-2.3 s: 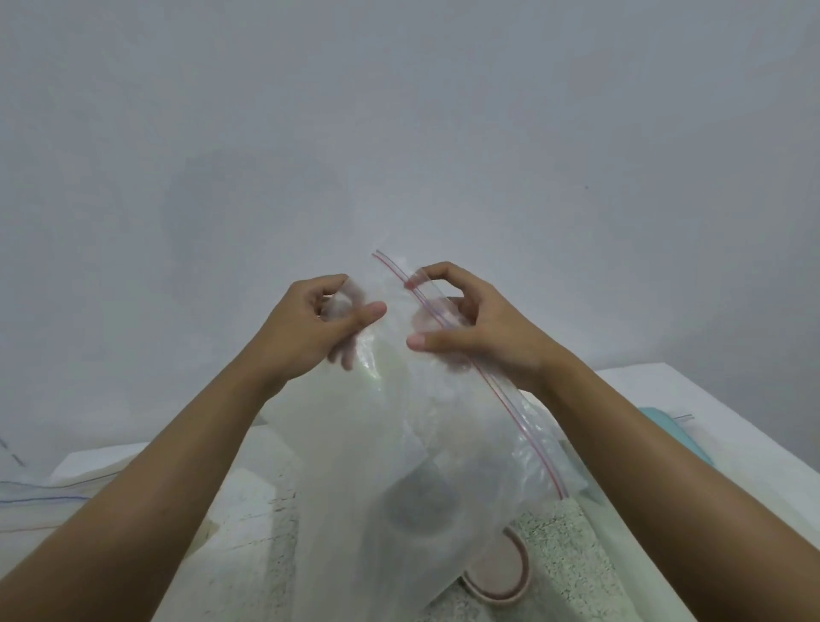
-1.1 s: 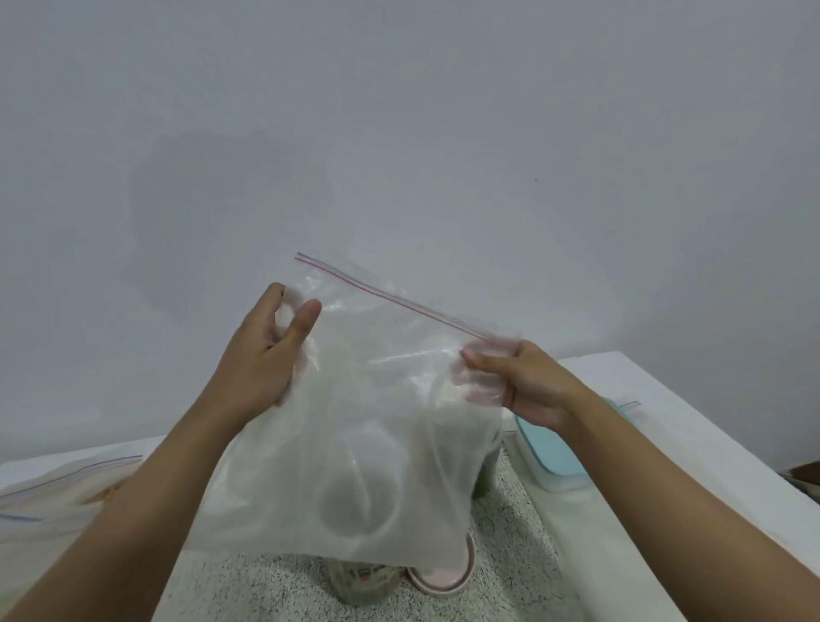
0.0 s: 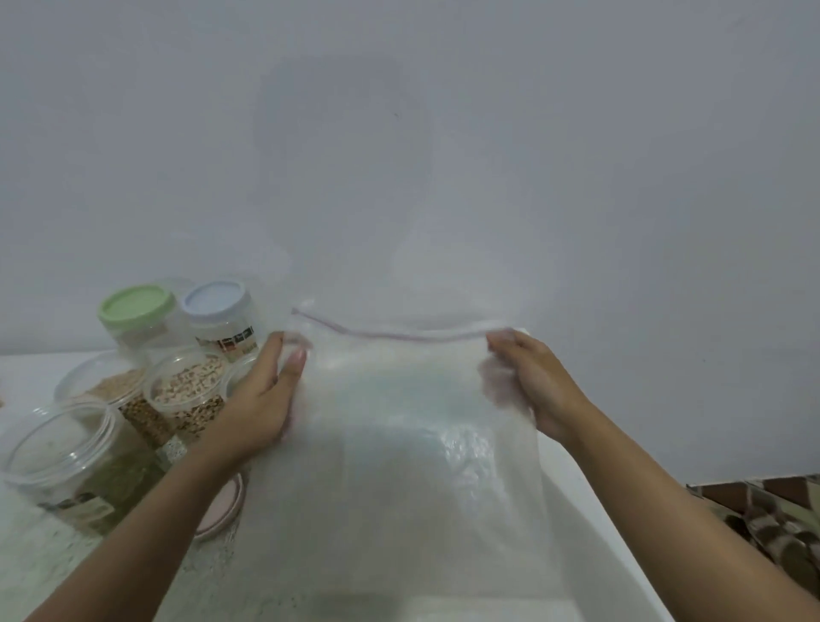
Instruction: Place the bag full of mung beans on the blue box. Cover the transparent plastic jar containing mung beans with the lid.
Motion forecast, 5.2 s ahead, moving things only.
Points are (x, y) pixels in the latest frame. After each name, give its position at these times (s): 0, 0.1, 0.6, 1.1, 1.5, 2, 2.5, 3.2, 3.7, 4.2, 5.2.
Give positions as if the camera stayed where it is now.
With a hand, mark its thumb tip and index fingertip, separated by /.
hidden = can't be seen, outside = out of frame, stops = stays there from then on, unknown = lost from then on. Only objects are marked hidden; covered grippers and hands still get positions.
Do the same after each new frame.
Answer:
empty clear zip bag with red seal: (400, 468) (410, 489) (442, 510) (445, 504) (443, 503) (436, 488) (436, 492) stops
box with blue lid: (404, 410) (404, 410) (404, 410) (404, 410) (404, 407) (404, 331) (410, 377) (415, 406) stops
pink lid: (220, 507) (220, 507) (220, 507) (220, 507) (220, 507) (220, 507) (220, 507) (220, 507) (220, 507) (204, 504) (109, 415)
left hand: (304, 347)/(317, 353) (319, 374)/(324, 388) (332, 401)/(332, 435) (353, 368)/(354, 382) (380, 368)/(367, 373) (390, 300)/(372, 291) (382, 328)/(364, 329) (373, 357)/(374, 356) (193, 363)/(193, 373) (14, 410)/(36, 393) (41, 474)/(101, 412)
right hand: (486, 338)/(488, 350) (486, 368)/(487, 378) (498, 394)/(493, 400) (507, 392)/(511, 399) (498, 387)/(509, 397) (494, 394)/(493, 398) (487, 386)/(486, 391) (472, 370)/(465, 359) (321, 378)/(314, 384) (160, 497)/(177, 478) (59, 435)/(53, 422)

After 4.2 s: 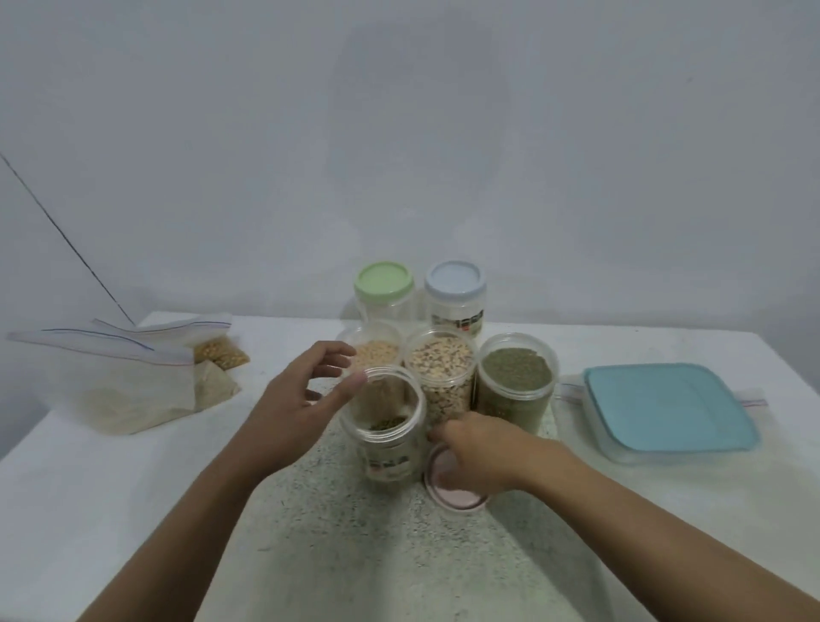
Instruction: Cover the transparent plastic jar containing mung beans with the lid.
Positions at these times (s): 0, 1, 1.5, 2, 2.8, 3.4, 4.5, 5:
pink lid: (457, 480) (399, 387) (370, 383) (352, 395) (355, 403) (360, 406) stops
clear labeled jar of mung beans: (388, 432) (379, 444) (383, 455) (384, 462) (385, 470) (380, 458) stops
left hand: (361, 374)/(360, 360) (389, 438)/(386, 381) (394, 446)/(389, 377) (389, 438)/(382, 380) (392, 449)/(383, 380) (388, 458)/(381, 383) (394, 460)/(386, 389) (394, 453)/(387, 385)
right hand: (440, 469)/(440, 452) (383, 401)/(391, 389) (340, 398)/(378, 399) (319, 410)/(351, 413) (310, 421)/(340, 379) (343, 439)/(322, 373) (356, 448)/(318, 386) (312, 382)/(404, 381)

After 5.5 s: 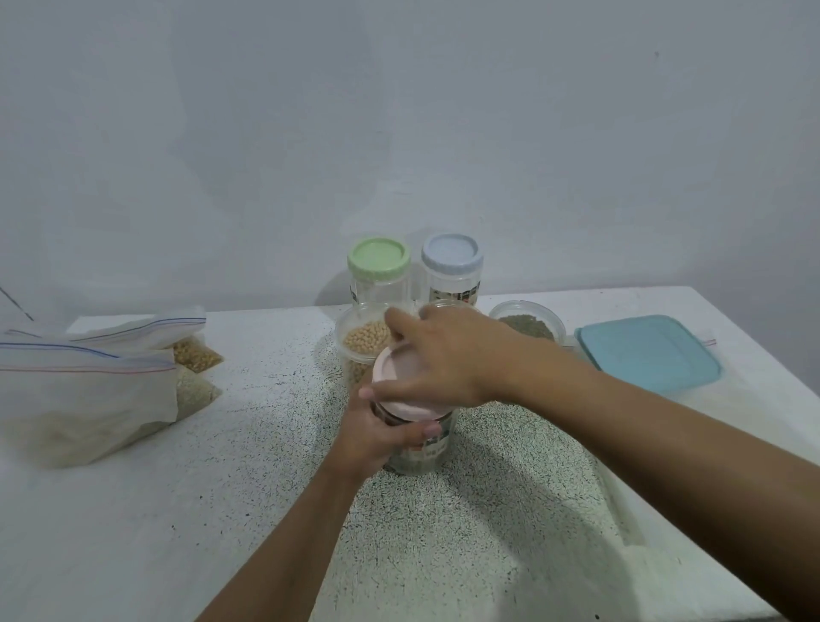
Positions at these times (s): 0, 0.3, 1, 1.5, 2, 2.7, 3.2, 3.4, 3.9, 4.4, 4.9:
pink lid: (410, 381) (412, 379) (405, 378) (408, 376) (401, 380) (414, 375) (429, 378) (429, 380) (485, 311) (560, 166) (516, 241)
clear labeled jar of mung beans: (414, 435) (415, 434) (415, 437) (416, 444) (414, 452) (422, 448) (425, 439) (423, 438) (481, 396) (554, 233) (513, 286)
left hand: (444, 427)/(413, 369) (443, 435)/(410, 367) (435, 438)/(417, 376) (428, 443)/(402, 361) (438, 430)/(410, 360) (438, 437)/(423, 354) (425, 408)/(415, 358) (398, 374)/(415, 360) (459, 290)/(482, 315) (533, 146)/(540, 176) (496, 224)/(491, 246)
right hand: (359, 393)/(389, 335) (372, 376)/(415, 337) (362, 405)/(381, 336) (375, 403)/(368, 358) (363, 399)/(382, 340) (385, 387)/(383, 353) (406, 406)/(433, 341) (408, 419)/(431, 346) (468, 337)/(486, 287) (542, 188)/(570, 137) (504, 263)/(527, 218)

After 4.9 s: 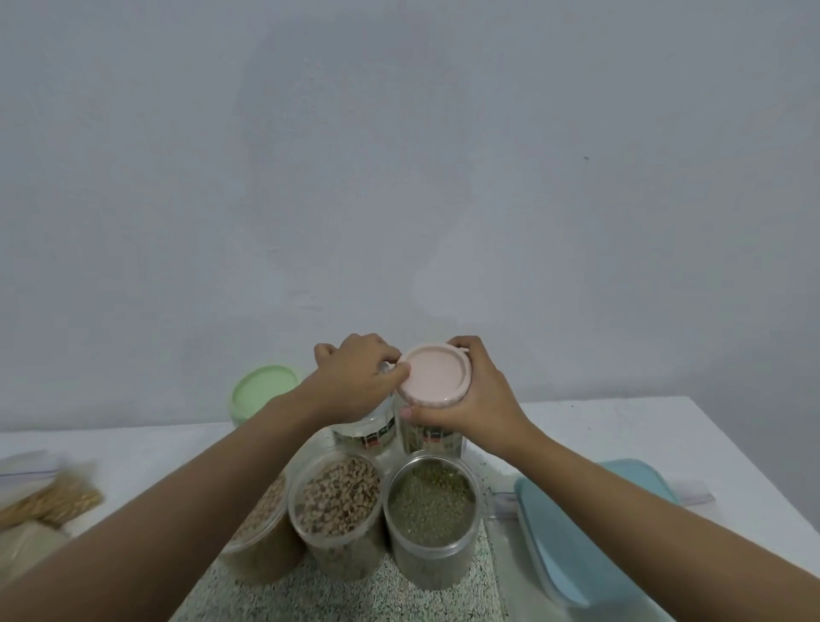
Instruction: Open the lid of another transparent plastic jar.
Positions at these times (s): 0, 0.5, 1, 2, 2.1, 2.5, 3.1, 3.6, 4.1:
pale blue round lid: (372, 391) (372, 391) (350, 385) (11, 501) outside outside outside outside outside
empty clear labeled jar: (365, 431) (365, 431) (360, 430) outside outside outside outside outside outside
left hand: (404, 356)/(400, 382) (395, 354)/(395, 341) (334, 371)/(332, 369) outside outside outside/(76, 564) outside/(160, 590) outside/(168, 581) outside/(185, 564)
right hand: (402, 415)/(442, 348) (384, 401)/(409, 331) (331, 428)/(343, 354) outside outside outside/(29, 596) outside outside outside

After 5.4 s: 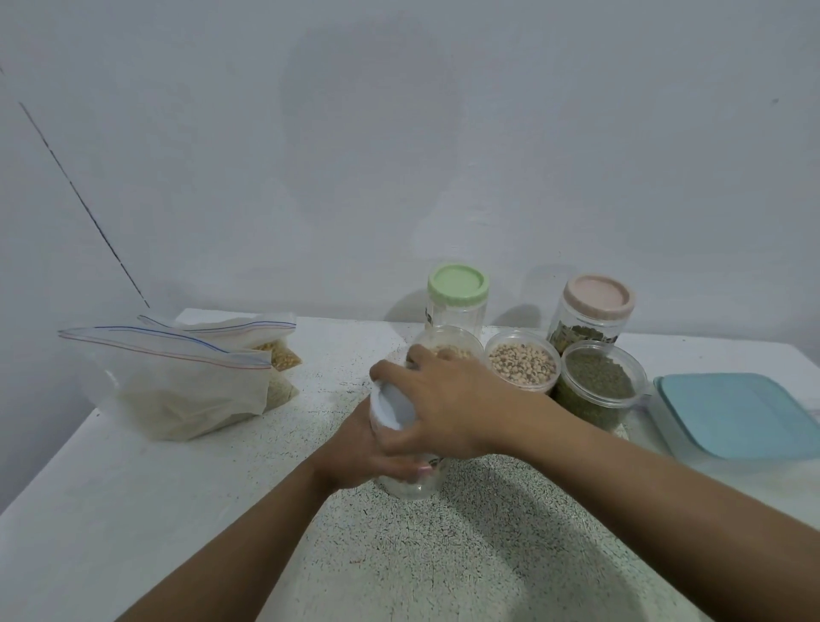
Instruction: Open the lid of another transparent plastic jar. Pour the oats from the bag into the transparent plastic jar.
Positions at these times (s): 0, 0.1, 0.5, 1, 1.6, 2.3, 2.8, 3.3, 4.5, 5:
pale blue round lid: (400, 404) (398, 407) (428, 372) (528, 439) (523, 473) (531, 474) stops
empty clear labeled jar: (410, 462) (410, 464) (411, 442) (438, 442) (463, 440) stops
zip bag of oats: (179, 385) (179, 385) (179, 385) (179, 385) (179, 385) (179, 385) (179, 385) (179, 385) (190, 390) (279, 414)
left hand: (420, 469)/(416, 401) (422, 456)/(416, 403) (425, 465)/(428, 397) (456, 473)/(423, 384) (493, 478)/(452, 398) (435, 385)/(418, 364) (214, 361)/(211, 358) (171, 350)/(192, 322) (214, 312)/(201, 331) (273, 310)/(280, 331)
right hand: (370, 437)/(371, 371) (375, 451)/(361, 379) (400, 402)/(389, 344) (509, 419)/(506, 397) (515, 453)/(499, 420) (505, 358)/(492, 352) (303, 353)/(310, 354) (198, 367)/(221, 334) (274, 287)/(268, 297) (292, 295)/(289, 263)

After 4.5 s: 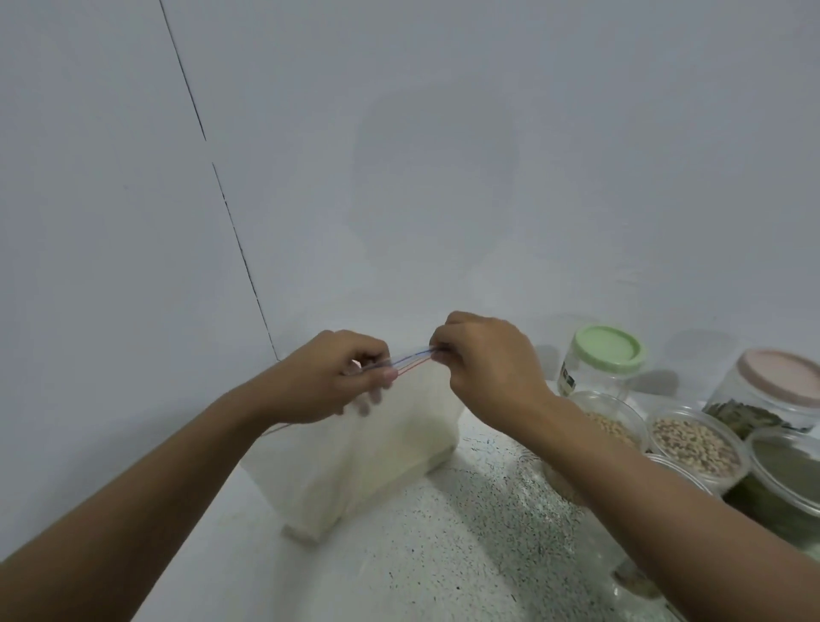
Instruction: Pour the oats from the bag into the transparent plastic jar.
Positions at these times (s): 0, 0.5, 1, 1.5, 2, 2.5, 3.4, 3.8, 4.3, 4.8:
zip bag of oats: (359, 442) (448, 481) (479, 518) (483, 523) (480, 491) (489, 521) (493, 530) (494, 528) (481, 515) (424, 493)
left hand: (393, 368)/(380, 387) (451, 371)/(453, 392) (489, 407)/(504, 430) (477, 440)/(482, 439) (429, 401)/(421, 414) (434, 449)/(423, 452) (471, 414)/(486, 421) (503, 435)/(516, 435) (444, 414)/(452, 423) (366, 408)/(367, 423)
right hand: (442, 345)/(434, 354) (464, 356)/(464, 323) (495, 398)/(499, 397) (478, 439)/(488, 428) (533, 436)/(534, 432) (526, 444)/(514, 437) (532, 395)/(543, 421) (542, 400)/(545, 413) (507, 371)/(510, 382) (431, 355)/(434, 365)

